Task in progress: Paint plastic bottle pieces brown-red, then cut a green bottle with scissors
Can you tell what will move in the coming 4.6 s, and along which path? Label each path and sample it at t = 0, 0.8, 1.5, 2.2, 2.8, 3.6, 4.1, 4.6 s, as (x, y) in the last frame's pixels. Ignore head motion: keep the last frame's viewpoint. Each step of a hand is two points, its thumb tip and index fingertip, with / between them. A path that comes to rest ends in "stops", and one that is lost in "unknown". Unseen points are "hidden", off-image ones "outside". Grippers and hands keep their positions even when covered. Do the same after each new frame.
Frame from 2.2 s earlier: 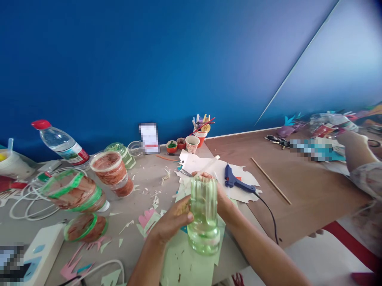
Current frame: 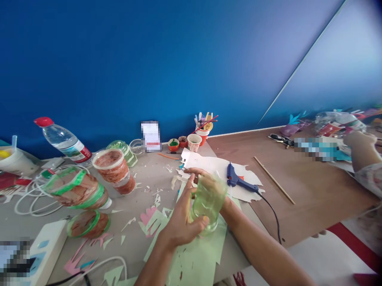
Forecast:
green plastic bottle piece: (208, 203) (221, 215) (212, 207) (175, 183) (165, 176) (179, 184) (175, 190) (183, 205)
white tape strip: hidden (201, 171) (204, 173) (177, 154) (168, 156) (192, 154) (188, 160) (208, 158)
left hand: (205, 215)/(200, 185) (215, 231)/(215, 195) (211, 219)/(208, 193) (178, 191)/(172, 176) (168, 181)/(157, 173) (177, 188)/(176, 176) (166, 189)/(176, 188) unknown

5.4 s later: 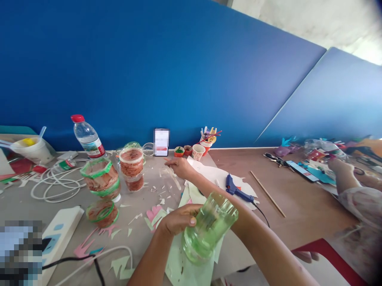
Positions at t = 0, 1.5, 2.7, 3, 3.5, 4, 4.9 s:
green plastic bottle piece: (210, 227) (178, 185) (199, 193) (188, 180) (195, 181) (194, 184) (193, 188)
black-handled scissors: hidden (203, 182) (216, 189) (215, 176) (220, 176) (225, 180) (216, 177)
left hand: (197, 222)/(214, 224) (169, 185)/(179, 185) (193, 190)/(200, 185) (188, 182)/(185, 174) (193, 188)/(191, 176) unknown
right hand: (172, 165)/(163, 166) (207, 189)/(204, 183) (211, 199)/(200, 188) (214, 185)/(205, 178) (215, 187)/(204, 177) (224, 195)/(208, 182) (215, 184)/(205, 176)

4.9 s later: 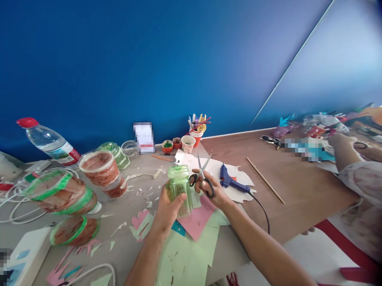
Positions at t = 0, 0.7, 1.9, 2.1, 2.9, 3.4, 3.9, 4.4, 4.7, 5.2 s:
green plastic bottle piece: (180, 189) (171, 187) (171, 185) (172, 185) (178, 184) (174, 183) (180, 184) (184, 187) (186, 187) (182, 185)
black-handled scissors: (201, 176) (196, 193) (195, 193) (194, 193) (218, 171) (200, 177) (204, 181) stops
white tape strip: (178, 176) (168, 173) (168, 174) (169, 174) (174, 173) (171, 173) (180, 177) (185, 180) (187, 180) (182, 177)
left hand: (185, 190)/(178, 180) (175, 186)/(167, 177) (179, 188)/(168, 176) (180, 189)/(168, 177) (184, 189)/(177, 180) (178, 186)/(171, 178) (185, 192)/(171, 178) (189, 198)/(175, 182) (189, 198)/(178, 182) (185, 194)/(173, 181)
right hand: (203, 183)/(193, 174) (208, 200)/(191, 204) (204, 201)/(189, 200) (201, 202)/(187, 198) (215, 177)/(202, 176) (201, 184)/(201, 171) (200, 179)/(193, 177) (201, 179)/(196, 183) (202, 180)/(201, 183) (208, 171)/(204, 171)

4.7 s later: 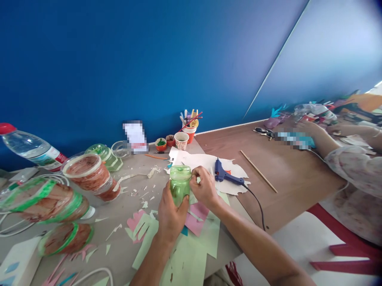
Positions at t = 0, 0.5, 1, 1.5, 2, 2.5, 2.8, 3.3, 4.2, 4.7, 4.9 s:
green plastic bottle piece: (180, 185) (175, 183) (176, 184) (181, 185) (173, 182) (176, 182) (179, 184) (180, 184) (176, 182) (181, 186) (182, 187)
white tape strip: (181, 177) (175, 175) (176, 178) (181, 177) (172, 174) (176, 177) (179, 177) (181, 176) (177, 173) (182, 175) (185, 176)
left hand: (183, 195)/(172, 180) (179, 192)/(166, 180) (183, 194)/(167, 180) (184, 195)/(172, 182) (180, 193)/(165, 180) (183, 193)/(166, 179) (185, 193)/(170, 180) (182, 194)/(172, 181) (178, 192)/(166, 178) (181, 194)/(175, 181) (180, 191)/(181, 184)
right hand: (196, 177)/(194, 179) (201, 167)/(197, 168) (192, 177)/(184, 178) (195, 176)/(193, 178) (198, 168)/(194, 169) (190, 175)/(182, 174) (194, 177)/(192, 182) (194, 175)/(194, 177) (189, 172)/(190, 180) (192, 173)/(198, 183) (194, 172)/(200, 182)

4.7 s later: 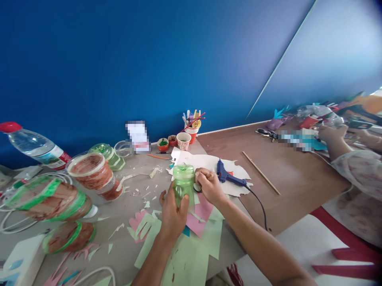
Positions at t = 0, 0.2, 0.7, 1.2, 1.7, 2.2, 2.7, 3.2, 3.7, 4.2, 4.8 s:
green plastic bottle piece: (184, 186) (185, 188) (177, 181) (184, 186) (178, 188) (183, 201) (186, 228) (206, 242) (198, 229) (191, 217) (160, 191)
white tape strip: (185, 176) (188, 177) (174, 169) (185, 174) (185, 187) (199, 174) (205, 179) (217, 185) (236, 173) (266, 183) hidden
left hand: (183, 194)/(178, 181) (183, 192)/(183, 185) (170, 186)/(174, 178) (182, 193)/(176, 178) (185, 192)/(167, 174) (179, 189)/(186, 182) (171, 217)/(202, 209) (215, 265)/(206, 201) unknown
right hand: (195, 173)/(201, 184) (197, 173)/(202, 183) (223, 155)/(218, 173) (192, 172)/(201, 184) (191, 183)/(198, 198) (207, 167)/(214, 183) (208, 163)/(213, 174) (225, 156)/(229, 167) (248, 153)/(249, 166) (275, 153)/(276, 165) (218, 170)/(202, 168)

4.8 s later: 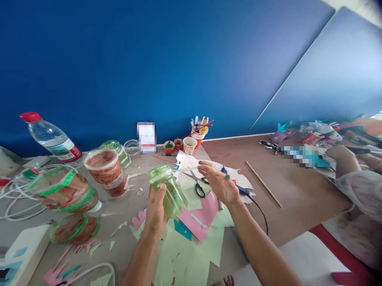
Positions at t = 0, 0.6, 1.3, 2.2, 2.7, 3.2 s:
green plastic bottle piece: (167, 191) (167, 193) (159, 191) (163, 190) (173, 194) (193, 238)
left hand: (165, 181)/(164, 175) (151, 188)/(166, 173) (144, 187)/(161, 176) (150, 185)/(166, 179) (166, 186)/(181, 182) (179, 244)/(211, 232)
right hand: (227, 176)/(210, 172) (202, 181)/(197, 185) (194, 187)/(196, 196) (194, 185)/(187, 183) (199, 178)/(201, 181) (201, 163)/(200, 160)

